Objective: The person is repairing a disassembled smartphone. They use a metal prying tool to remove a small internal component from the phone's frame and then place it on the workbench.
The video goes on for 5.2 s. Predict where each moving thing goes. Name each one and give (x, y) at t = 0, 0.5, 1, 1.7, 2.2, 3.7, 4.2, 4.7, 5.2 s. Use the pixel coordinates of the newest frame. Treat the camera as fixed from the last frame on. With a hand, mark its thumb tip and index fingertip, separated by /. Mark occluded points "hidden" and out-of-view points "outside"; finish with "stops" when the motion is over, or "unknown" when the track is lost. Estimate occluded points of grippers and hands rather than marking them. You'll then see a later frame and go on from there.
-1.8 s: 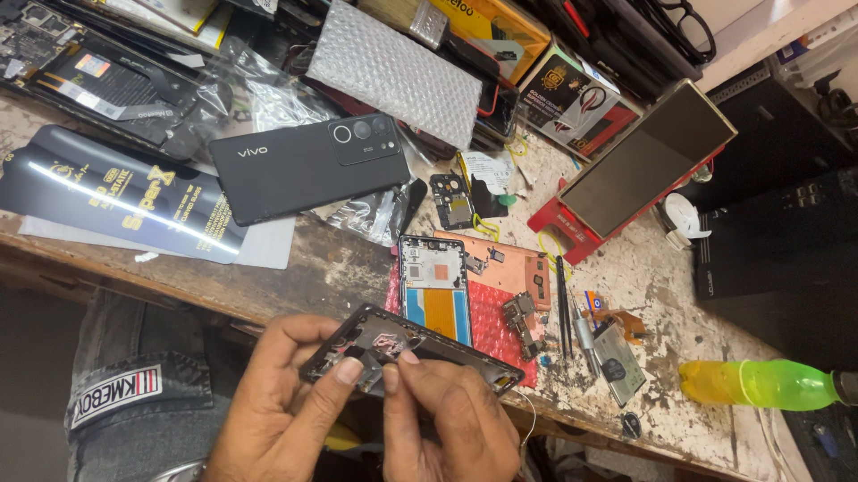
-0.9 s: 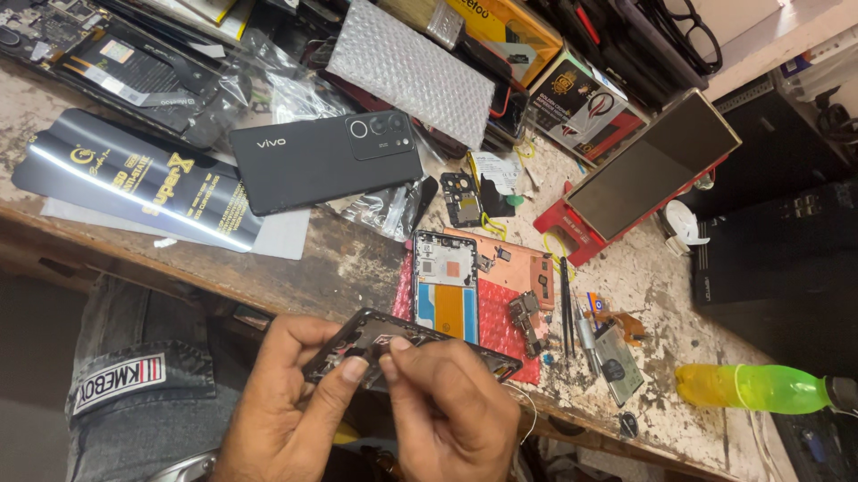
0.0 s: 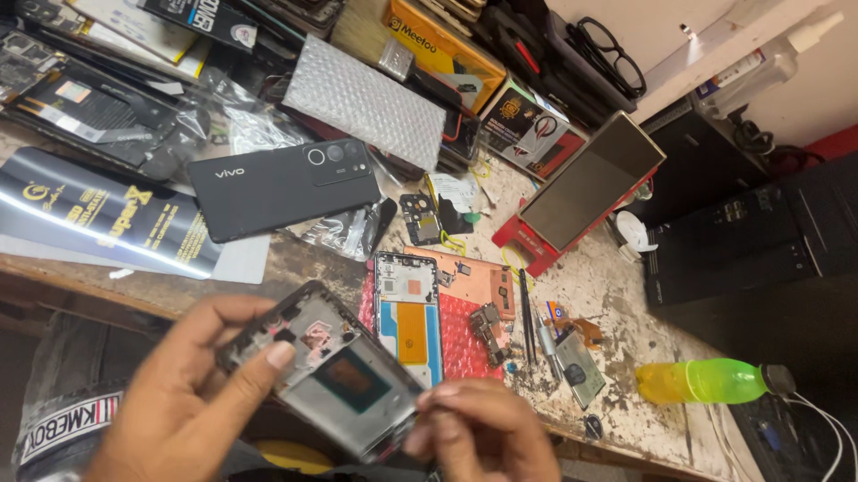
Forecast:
gray phone frame with teal and copper patch: (328, 371) (307, 431) (311, 441) (329, 449) (333, 445) (183, 397) (228, 369) (226, 377) (231, 360)
thin flat metal prying tool: (388, 396) (412, 403) (395, 409) (382, 384) (378, 378) (314, 420) (385, 358) (378, 363) (378, 365)
left hand: (278, 357)/(284, 318) (305, 372)/(319, 333) (307, 367)/(328, 336) (330, 401)/(353, 350) (347, 398)/(366, 335) (244, 402)/(239, 375) (294, 399)/(282, 376) (302, 400)/(284, 377) (291, 429)/(313, 384)
right hand: (438, 411)/(445, 388) (426, 422)/(407, 386) (405, 426)/(414, 404) (390, 423)/(382, 393) (393, 393)/(402, 362) (329, 422)/(332, 415) (400, 374)/(409, 355) (392, 381)/(397, 357) (401, 381)/(390, 359)

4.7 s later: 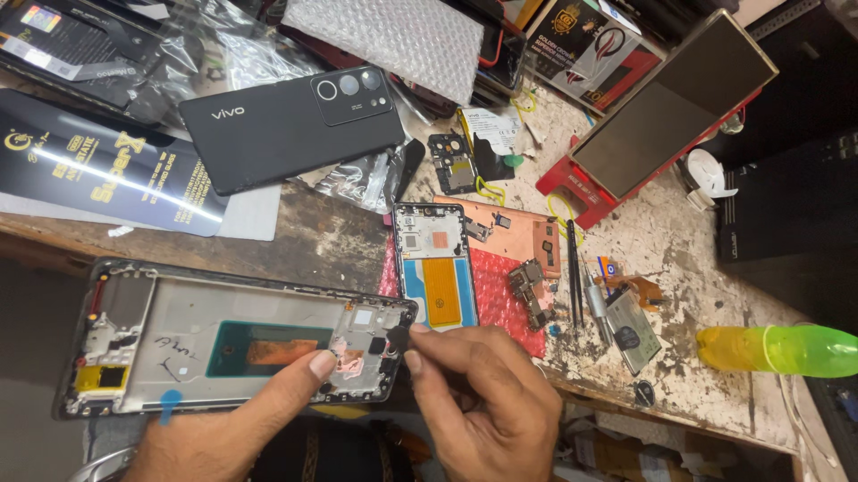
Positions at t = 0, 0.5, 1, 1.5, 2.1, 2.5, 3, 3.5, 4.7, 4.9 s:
gray phone frame with teal and copper patch: (239, 341) (241, 326) (253, 313) (267, 301) (256, 305) (241, 319) (241, 323) (249, 322) (245, 282) (249, 280)
thin flat metal prying tool: (399, 337) (400, 339) (400, 343) (398, 341) (405, 343) (394, 340) (389, 359) (388, 363) (460, 348) (468, 344)
left hand: (319, 369)/(302, 342) (308, 400)/(331, 353) (315, 372)/(332, 343) (328, 348)/(331, 338) (320, 352)/(323, 333) (348, 375)/(330, 342) (341, 382)/(333, 349) (340, 381)/(338, 346) (323, 335)/(326, 263) (324, 330)/(319, 267)
right hand: (416, 358)/(422, 332) (427, 358)/(413, 334) (417, 353)/(415, 343) (419, 355)/(414, 343) (421, 356)/(428, 342) (407, 359)/(418, 344) (408, 370)/(412, 366) (402, 374)/(407, 368) (499, 352)/(490, 330) (485, 357)/(484, 320)

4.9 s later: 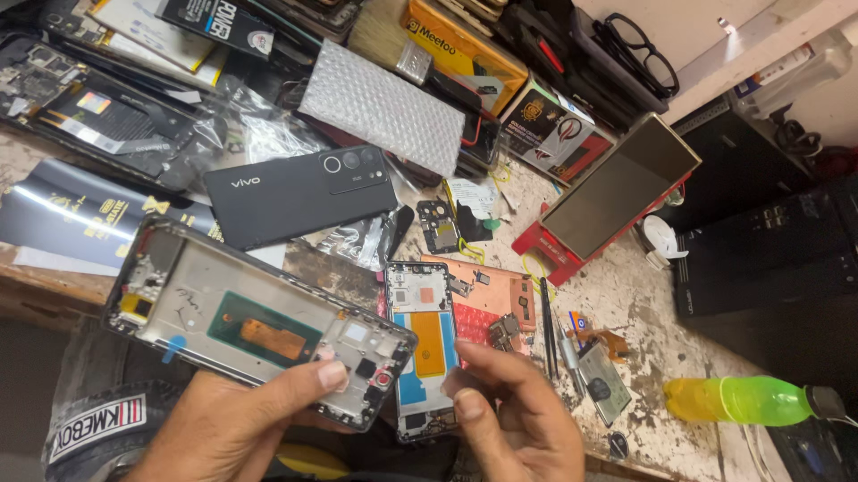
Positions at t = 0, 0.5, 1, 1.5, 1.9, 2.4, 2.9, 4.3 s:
thin flat metal prying tool: (453, 383) (437, 361) (409, 356) (402, 366) (397, 364) (389, 370) (389, 369) (390, 349)
left hand: (325, 371)/(320, 314) (343, 383)/(329, 322) (351, 378)/(342, 338) (353, 388)/(352, 360) (354, 390)/(355, 365) (354, 394)/(354, 370) (348, 393)/(348, 371) (346, 367)/(349, 344)
right hand: (468, 394)/(467, 361) (451, 377)/(452, 358) (429, 367)/(429, 360) (420, 372)/(432, 378) (407, 365)/(422, 379) (405, 367)/(421, 391) (399, 363)/(416, 393) (399, 338)/(416, 382)

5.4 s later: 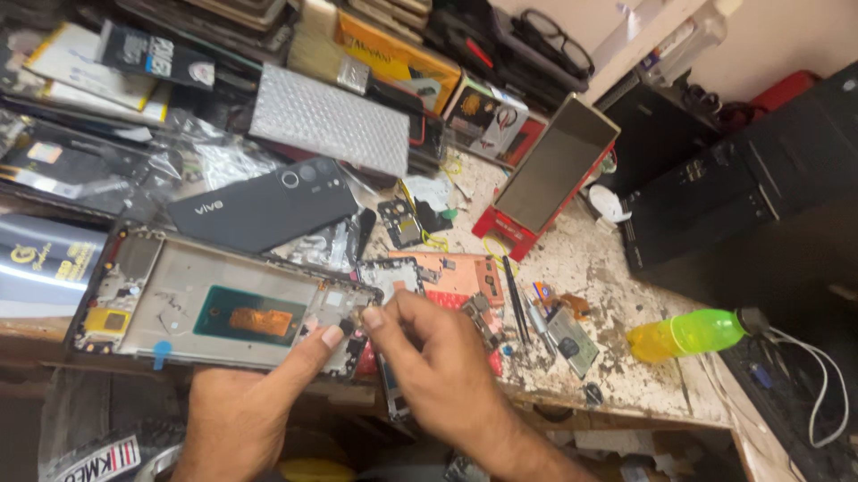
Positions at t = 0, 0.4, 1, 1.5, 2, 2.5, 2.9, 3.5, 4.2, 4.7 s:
gray phone frame with teal and copper patch: (223, 303) (222, 303) (227, 316) (233, 310) (232, 334) (232, 353) (225, 348) (224, 353) (226, 356) (223, 374)
left hand: (325, 338)/(319, 323) (324, 339)/(316, 321) (331, 342)/(324, 332) (332, 344)/(331, 331) (334, 350)/(331, 329) (337, 351)/(332, 330) (333, 351)/(326, 331) (335, 352)/(324, 332) (334, 353)/(324, 332) (335, 360)/(328, 334)
right hand: (374, 314)/(390, 346) (359, 352)/(376, 310) (357, 342)/(371, 324) (362, 343)/(372, 323) (365, 344)/(379, 318) (362, 343)/(379, 333) (355, 344)/(374, 315) (363, 342)/(376, 327) (364, 339)/(379, 327) (363, 347)/(377, 330)

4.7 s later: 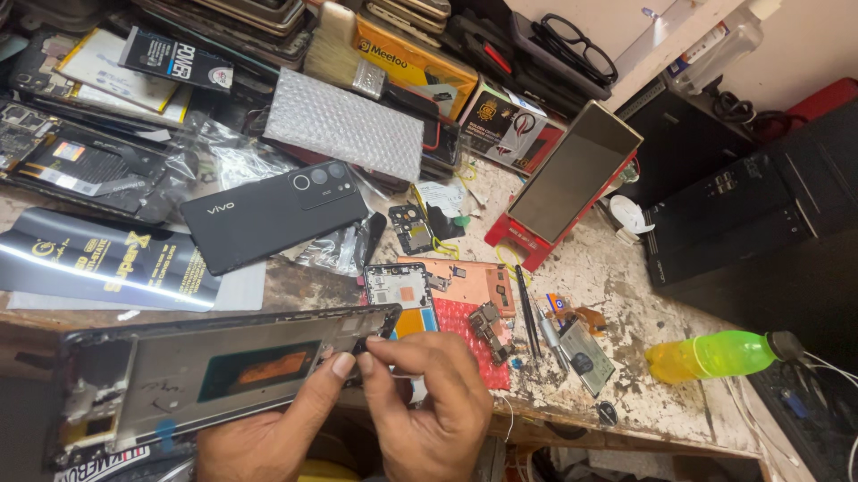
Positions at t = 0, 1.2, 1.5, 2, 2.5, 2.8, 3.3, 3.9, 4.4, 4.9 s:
gray phone frame with teal and copper patch: (225, 380) (232, 313) (216, 358) (246, 349) (266, 363) (252, 342) (257, 320) (263, 355) (274, 380) (260, 359)
thin flat metal prying tool: (362, 347) (380, 356) (557, 352) (547, 369) (567, 362) (535, 356) (483, 348) (388, 333) (386, 344) (416, 332)
small black square component: hidden hidden hidden hidden (573, 385) (533, 372) (471, 351) hidden hidden hidden
left hand: (338, 369)/(331, 342) (316, 360)/(317, 329) (275, 395)/(268, 372) (289, 379)/(286, 344) (296, 382)/(293, 362) (310, 391)/(307, 358) (339, 370)/(331, 333) (354, 383)/(344, 356) (356, 390)/(351, 362) (357, 386)/(350, 353)
right hand: (366, 357)/(380, 341) (390, 375)/(398, 360) (539, 352)/(546, 343) (526, 375)/(523, 368) (581, 377)/(579, 371) (515, 365)/(505, 348) (486, 348)/(477, 329) (389, 349)/(400, 323) (387, 361)/(398, 342) (430, 348)/(430, 322)

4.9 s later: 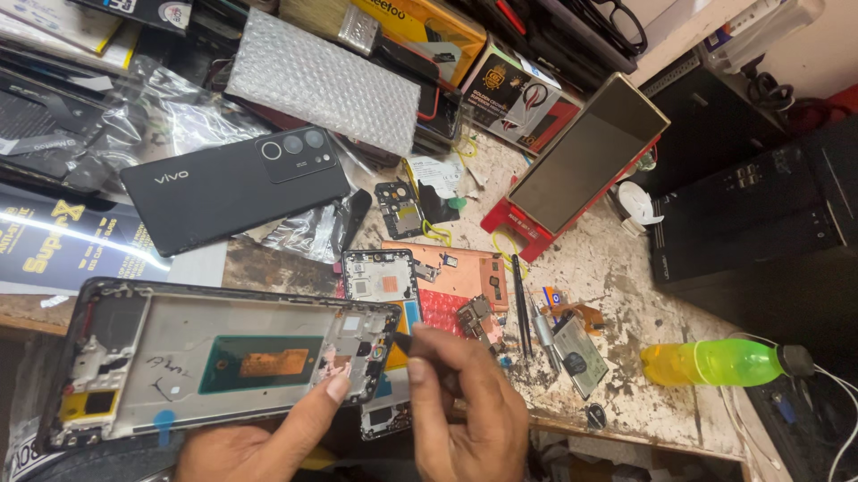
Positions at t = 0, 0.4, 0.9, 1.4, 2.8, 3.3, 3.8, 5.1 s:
gray phone frame with teal and copper patch: (223, 359) (215, 377) (203, 359) (195, 361) (182, 386) (181, 388) (196, 367) (183, 438)
thin flat metal prying tool: (404, 343) (382, 357) (370, 373) (368, 380) (369, 394) (365, 401) (364, 374) (350, 423)
left hand: (334, 392)/(329, 354) (336, 391)/(330, 362) (346, 393)/(344, 368) (342, 397)/(336, 371) (340, 403)/(327, 373) (334, 409)/(323, 382) (327, 394)/(326, 357) (316, 412)/(289, 332)
right hand: (419, 362)/(421, 332) (393, 371)/(404, 352) (384, 381)/(397, 369) (384, 395)/(387, 385) (379, 403)/(392, 394) (372, 411)/(391, 400) (356, 386)/(381, 361) (339, 384)/(355, 381)

